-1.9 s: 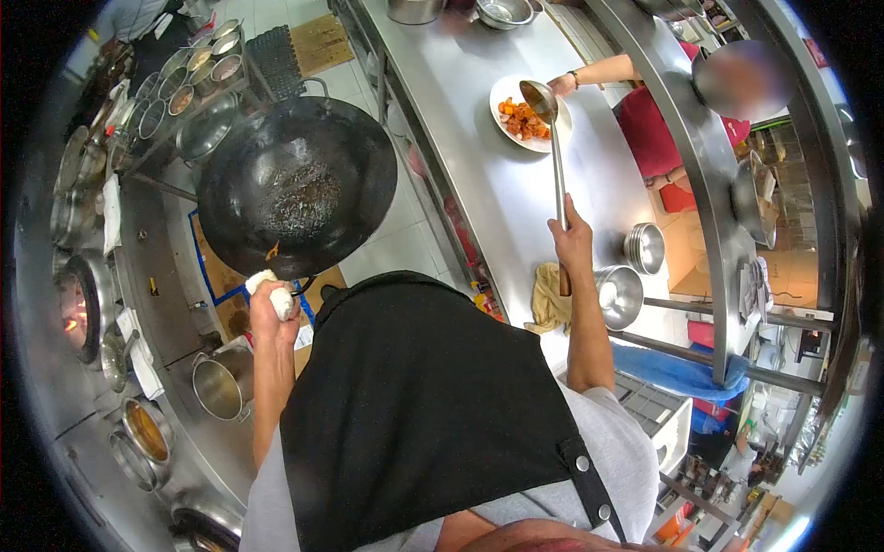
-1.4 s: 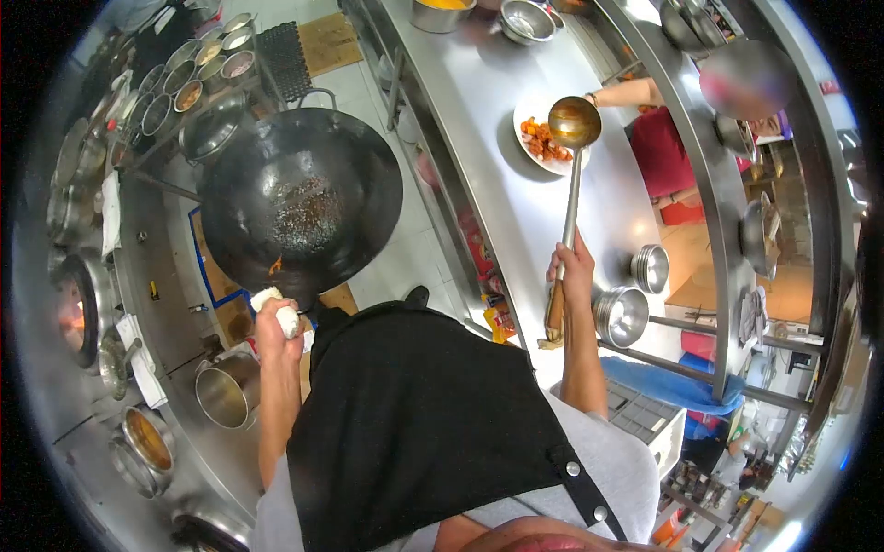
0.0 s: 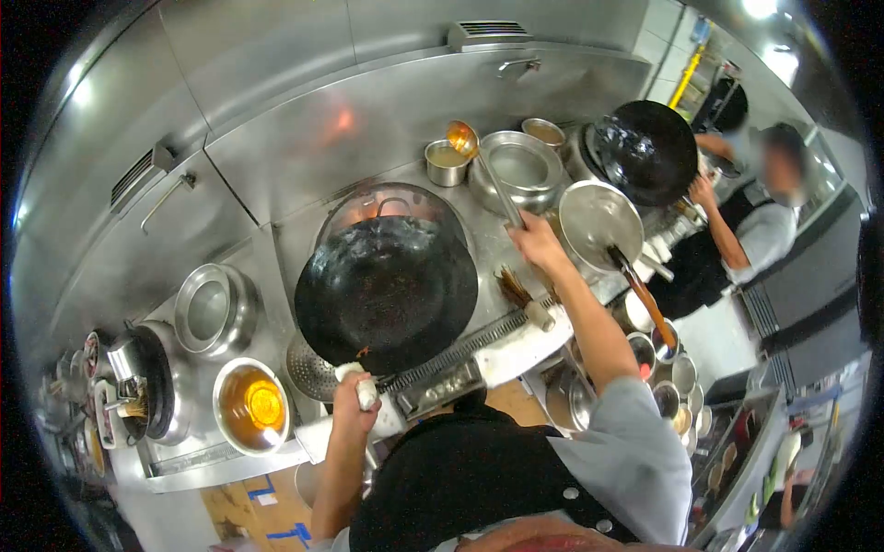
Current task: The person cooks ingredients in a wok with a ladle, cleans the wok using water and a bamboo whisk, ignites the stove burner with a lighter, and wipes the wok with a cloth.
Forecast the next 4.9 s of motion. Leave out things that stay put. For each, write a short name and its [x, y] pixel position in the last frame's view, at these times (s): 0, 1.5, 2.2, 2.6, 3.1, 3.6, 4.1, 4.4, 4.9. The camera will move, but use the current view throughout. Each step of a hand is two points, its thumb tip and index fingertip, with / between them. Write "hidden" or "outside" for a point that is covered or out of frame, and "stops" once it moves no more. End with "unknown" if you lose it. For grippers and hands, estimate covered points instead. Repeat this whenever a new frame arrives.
black wok: [385, 293] [380, 254] stops
long metal ladle: [497, 186] [466, 174] [465, 183] [454, 242] [522, 182] [514, 197] [490, 227] [520, 185] [489, 208]
small white cloth: [360, 385] [343, 415] [382, 334] [365, 370] [369, 382] [378, 331] [375, 365] [390, 360] [362, 352]
left hand: [364, 375]/[359, 376] [345, 408]/[348, 405] [382, 321]/[381, 321] [371, 366]/[369, 358] [359, 370]/[364, 368] [380, 319]/[379, 320] [382, 359]/[376, 353] [401, 365]/[385, 350] [344, 340]/[359, 328]
right hand: [513, 233]/[514, 227] [483, 211]/[482, 201] [495, 202]/[484, 204] [505, 273]/[491, 273] [512, 199]/[517, 200] [532, 216]/[528, 221] [522, 256]/[513, 249] [512, 199]/[514, 199] [512, 227]/[511, 234]

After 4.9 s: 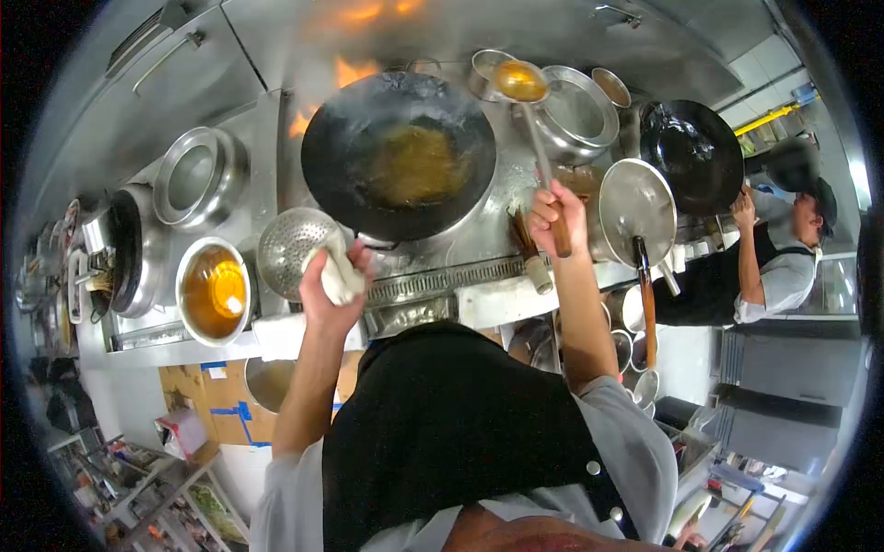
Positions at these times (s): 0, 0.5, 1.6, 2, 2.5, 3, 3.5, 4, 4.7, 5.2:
long metal ladle: [539, 149] [408, 226] [373, 205] [374, 207] [362, 222] [345, 214] [354, 225] [354, 222] [338, 219] [296, 286]
small white cloth: [338, 270] [385, 295] [370, 275] [356, 273] [327, 285] [333, 297] [340, 294] [345, 297] [321, 305] [337, 371]
bamboo whisk: [529, 250] [521, 234] [426, 145] [416, 137] [361, 152] [399, 163] [401, 177] [394, 153] [433, 158] [395, 167]
left hand: [320, 253]/[342, 240] [376, 264]/[410, 266] [372, 259]/[380, 256] [355, 258]/[374, 260] [314, 269]/[347, 259] [348, 287]/[348, 281] [346, 287]/[351, 281] [350, 287]/[353, 285] [312, 312]/[316, 295] [351, 374]/[335, 365]
right hand: [556, 182]/[552, 188] [499, 254]/[516, 247] [431, 157]/[434, 142] [430, 153]/[426, 142] [388, 149]/[385, 139] [409, 169]/[414, 171] [421, 180]/[422, 169] [412, 156]/[411, 146] [473, 166]/[472, 160] [396, 165]/[401, 167]

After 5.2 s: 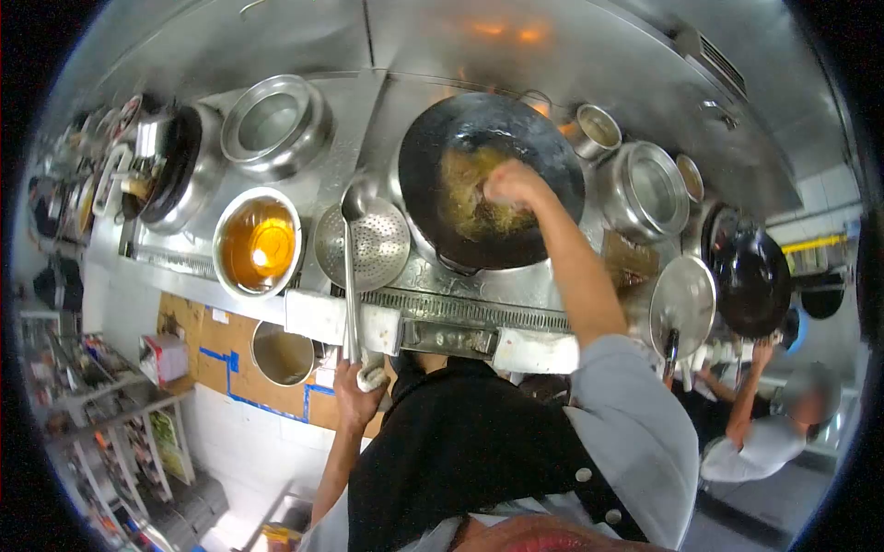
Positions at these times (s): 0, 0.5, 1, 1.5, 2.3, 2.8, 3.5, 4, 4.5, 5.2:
small white cloth: [369, 373] [374, 354] [455, 265] [436, 252] [425, 249] [425, 247] [420, 240] [418, 242] [426, 245] [427, 246]
bamboo whisk: [483, 192] [470, 133] [431, 188] [447, 211] [494, 149] [515, 145] [436, 203] [529, 164] [432, 190] [529, 211]
left hand: [382, 380]/[370, 366] [385, 357]/[368, 345] [461, 252]/[449, 250] [438, 244]/[426, 241] [434, 247]/[413, 245] [433, 247]/[407, 242] [431, 235]/[408, 233] [430, 240]/[410, 234] [436, 241]/[411, 233] [445, 233]/[424, 230]
right hand: [495, 195]/[498, 199] [479, 170]/[484, 166] [445, 214]/[451, 198] [458, 213]/[466, 211] [511, 170]/[515, 170] [530, 171]/[534, 162] [448, 225]/[452, 208] [552, 188]/[550, 176] [444, 219]/[448, 206] [552, 235]/[552, 229]

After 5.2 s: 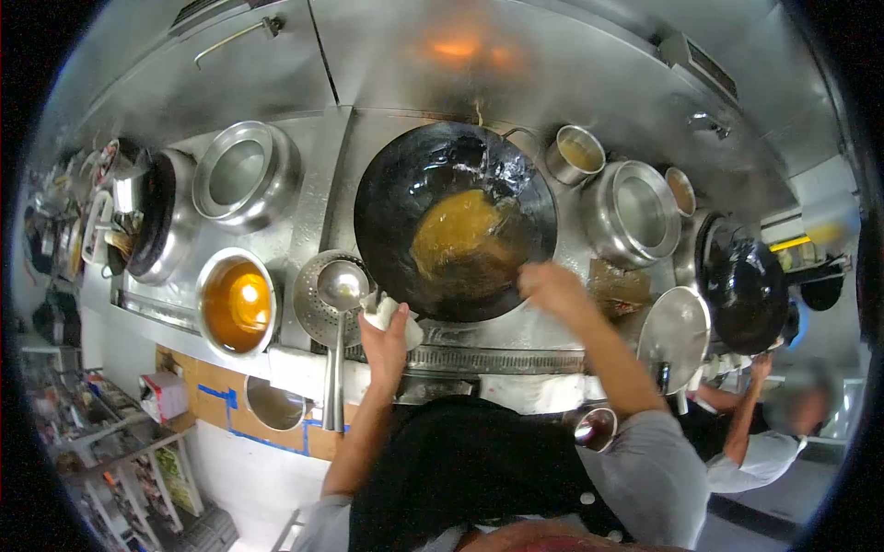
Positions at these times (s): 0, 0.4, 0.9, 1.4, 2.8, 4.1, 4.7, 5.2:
long metal ladle: [340, 338] [340, 338] [340, 338] [340, 338] [340, 338] [341, 366] [500, 300] [678, 178]
small white cloth: [392, 319] [397, 315] [397, 312] [359, 311] [363, 325] [329, 465] [308, 452] [373, 420]
bamboo whisk: [503, 262] [397, 205] [600, 217] [567, 416] [584, 220] [557, 351] stops
metal swivel faucet: [709, 123] [709, 123] [709, 123] [709, 123] [709, 123] [709, 123] [709, 123] [729, 148]
left hand: [408, 306]/[389, 300] [409, 310]/[401, 300] [409, 307]/[407, 300] [372, 301]/[369, 299] [386, 335]/[360, 312] [347, 469]/[334, 451] [322, 451]/[312, 438] [388, 423]/[370, 405]
right hand: [527, 287]/[528, 280] [415, 246]/[415, 232] [613, 273]/[621, 254] [558, 458]/[574, 445] [577, 268]/[585, 257] [344, 423]/[333, 428] [483, 404]/[501, 382] [656, 190]/[667, 191]

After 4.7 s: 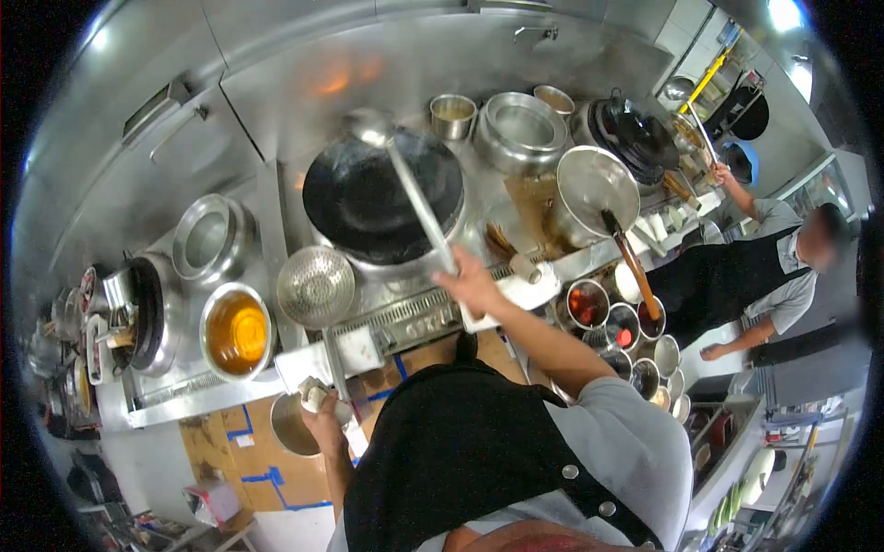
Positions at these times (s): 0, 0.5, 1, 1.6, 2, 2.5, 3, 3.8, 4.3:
long metal ladle: [418, 204] [522, 78] [523, 139] [524, 135] [530, 154] [531, 195] [240, 205] [264, 208] [238, 212]
small white cloth: [322, 399] [364, 340] [375, 300] [375, 255] [372, 254] [294, 391] [372, 497] [345, 487] [408, 492]
metal swivel faucet: [536, 32] [549, 31] [540, 67] stops
left hand: [333, 392]/[322, 384] [377, 336]/[359, 331] [356, 281]/[366, 285] [381, 247]/[377, 248] [370, 238]/[379, 245] [307, 392]/[296, 378] [371, 490]/[376, 489] [351, 481]/[346, 481] [412, 485]/[412, 489]
right hand: [438, 272]/[444, 251] [497, 87]/[509, 86] [520, 139]/[523, 142] [525, 138]/[527, 142] [543, 177]/[533, 171] [536, 243]/[540, 220] [250, 240]/[247, 216] [266, 225]/[266, 226] [242, 240]/[237, 225]

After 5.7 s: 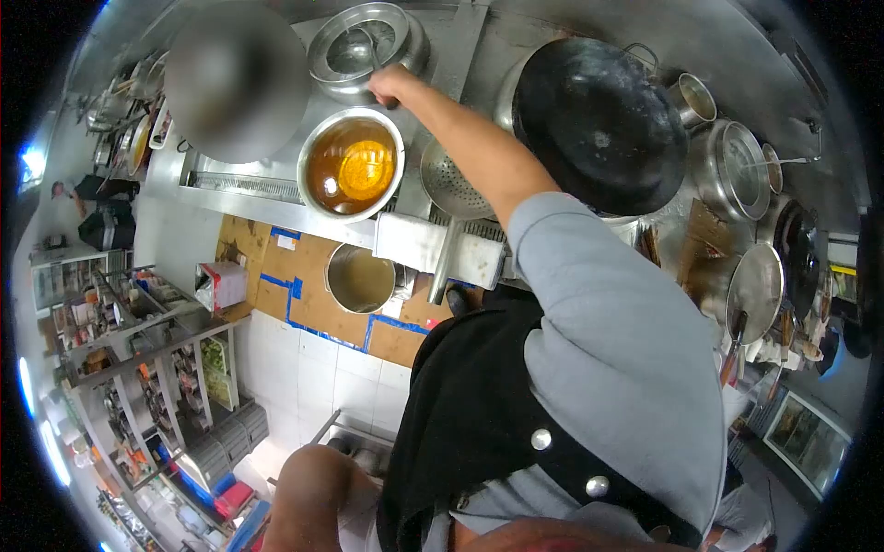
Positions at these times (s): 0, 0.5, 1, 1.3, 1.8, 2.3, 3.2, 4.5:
long metal ladle: [374, 59] [414, 59] [612, 152] [613, 151] [614, 149] [665, 195] hidden [672, 218]
small white cloth: hidden hidden [356, 372] [378, 399] [386, 409] [376, 376] hidden [174, 214]
left hand: outside outside [367, 374]/[355, 374] [390, 406]/[387, 405] [397, 413]/[395, 412] [383, 375]/[376, 372] [274, 195]/[223, 154] [189, 233]/[150, 213]
right hand: [367, 87]/[368, 89] [427, 71]/[445, 82] [625, 218]/[627, 175] [603, 195]/[601, 199] [620, 180]/[621, 178] [659, 260]/[677, 232] [743, 191]/[743, 194] [680, 242]/[676, 247]

